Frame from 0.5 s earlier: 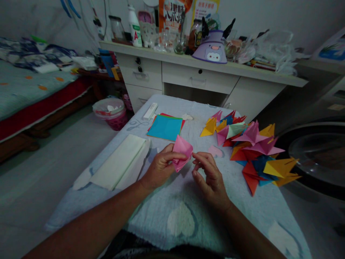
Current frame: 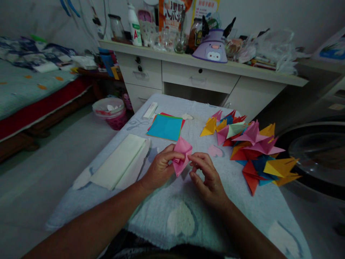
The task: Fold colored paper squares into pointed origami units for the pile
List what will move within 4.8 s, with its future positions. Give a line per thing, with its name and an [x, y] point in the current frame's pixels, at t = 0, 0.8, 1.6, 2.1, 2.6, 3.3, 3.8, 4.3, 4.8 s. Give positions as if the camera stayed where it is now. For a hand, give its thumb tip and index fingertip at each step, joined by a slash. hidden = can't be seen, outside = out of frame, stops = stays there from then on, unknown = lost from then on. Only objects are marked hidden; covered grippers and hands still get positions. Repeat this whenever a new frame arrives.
pink folded origami paper: [182, 154] [182, 153] [181, 155] [182, 154] [180, 154] [182, 161] [186, 160] [187, 164] [189, 174]
left hand: [183, 162]/[186, 162] [183, 163]/[189, 159] [183, 163]/[186, 163] [184, 164]/[190, 161] [182, 163]/[182, 155] [183, 167]/[183, 158] [187, 168]/[186, 163] [191, 170]/[185, 172] [191, 177]/[182, 180]
right hand: [192, 174]/[187, 158] [195, 173]/[194, 155] [193, 173]/[189, 157] [193, 173]/[191, 156] [192, 174]/[188, 159] [190, 175]/[184, 162] [191, 168]/[191, 169] [191, 169]/[191, 167] [195, 165]/[195, 169]

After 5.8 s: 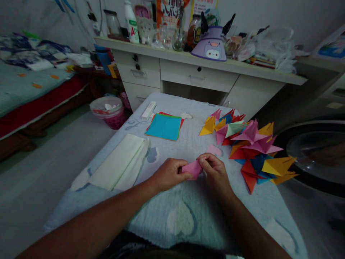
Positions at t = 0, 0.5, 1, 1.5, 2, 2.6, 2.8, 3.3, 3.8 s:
pink folded origami paper: [192, 170] [193, 166] [194, 168] [195, 168] [195, 167] [194, 168] [195, 167] [192, 171] [189, 159]
left hand: [191, 175]/[183, 178] [188, 167]/[189, 158] [188, 177]/[191, 175] [190, 180]/[194, 177] [189, 181]/[197, 177] [188, 181]/[196, 177] [188, 180]/[196, 177] [188, 176]/[190, 169] [184, 161]/[184, 161]
right hand: [200, 159]/[199, 162] [200, 157]/[202, 156] [195, 160]/[199, 149] [195, 157]/[207, 143] [198, 160]/[211, 143] [200, 157]/[207, 142] [203, 155]/[208, 143] [198, 165]/[197, 162] [199, 162]/[198, 158]

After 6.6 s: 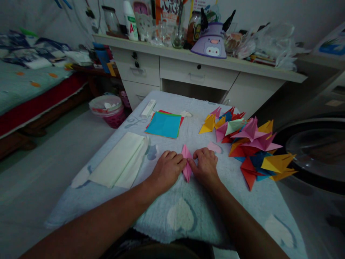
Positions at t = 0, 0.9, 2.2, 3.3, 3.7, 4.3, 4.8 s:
left hand: [184, 166]/[186, 163] [183, 164]/[185, 165] [185, 162]/[188, 160] [185, 157]/[186, 152] [183, 159]/[187, 158] [179, 166]/[187, 162] [185, 164]/[184, 163]
right hand: [189, 158]/[193, 158] [190, 161]/[193, 161] [190, 162]/[190, 162] [194, 158]/[197, 156] [194, 161]/[192, 160] [197, 167]/[190, 161] [194, 160]/[192, 161]

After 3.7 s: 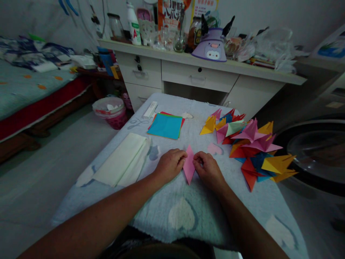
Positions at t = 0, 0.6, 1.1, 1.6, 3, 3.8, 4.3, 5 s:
left hand: [184, 159]/[188, 159] [180, 166]/[188, 163] [186, 165]/[186, 164] [185, 160]/[189, 157] [186, 162]/[183, 156] [189, 160]/[190, 157] [186, 159]/[186, 146] [187, 160]/[190, 147]

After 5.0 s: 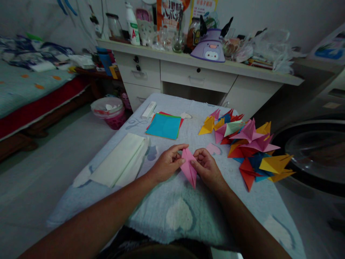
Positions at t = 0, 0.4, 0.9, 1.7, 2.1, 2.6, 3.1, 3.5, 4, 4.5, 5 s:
pink folded origami paper: [189, 166] [189, 162] [188, 164] [190, 154] [190, 155] [190, 155] [194, 155] [195, 155] [195, 156] [190, 157] [187, 159]
left hand: [186, 160]/[188, 147] [184, 156]/[185, 145] [189, 161]/[187, 152] [192, 165]/[196, 162] [189, 159]/[191, 167] [189, 159]/[191, 166] [191, 165]/[196, 160] [192, 163]/[196, 159] [192, 162]/[195, 162] [191, 163]/[192, 161] [190, 163]/[188, 159]
right hand: [190, 160]/[195, 158] [196, 158]/[195, 154] [193, 160]/[196, 156] [195, 156]/[198, 155] [195, 157]/[198, 157] [194, 159]/[196, 159] [195, 157]/[196, 157] [196, 157]/[196, 155] [193, 158]/[195, 156] [191, 160]/[190, 159] [189, 164]/[187, 161]

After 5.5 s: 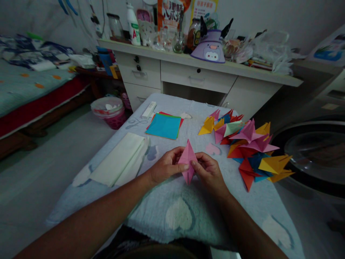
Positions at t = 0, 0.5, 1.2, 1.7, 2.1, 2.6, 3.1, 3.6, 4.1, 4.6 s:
pink folded origami paper: [188, 161] [191, 167] [192, 170] [187, 159] [188, 160] [185, 157] [191, 156] [189, 170] [187, 173] [188, 173]
left hand: [191, 168]/[191, 155] [192, 168]/[186, 168] [194, 173]/[186, 175] [189, 158]/[187, 159] [189, 159]/[186, 154] [180, 150]/[175, 149] [186, 164]/[185, 159] [191, 165]/[187, 162] [186, 168]/[186, 167] [188, 175]/[190, 173]
right hand: [191, 161]/[189, 161] [190, 162]/[190, 163] [202, 154]/[202, 158] [189, 162]/[188, 166] [191, 158]/[192, 164] [185, 167]/[186, 163] [197, 156]/[197, 158] [192, 160]/[192, 164] [190, 160]/[193, 161] [189, 157]/[197, 155]

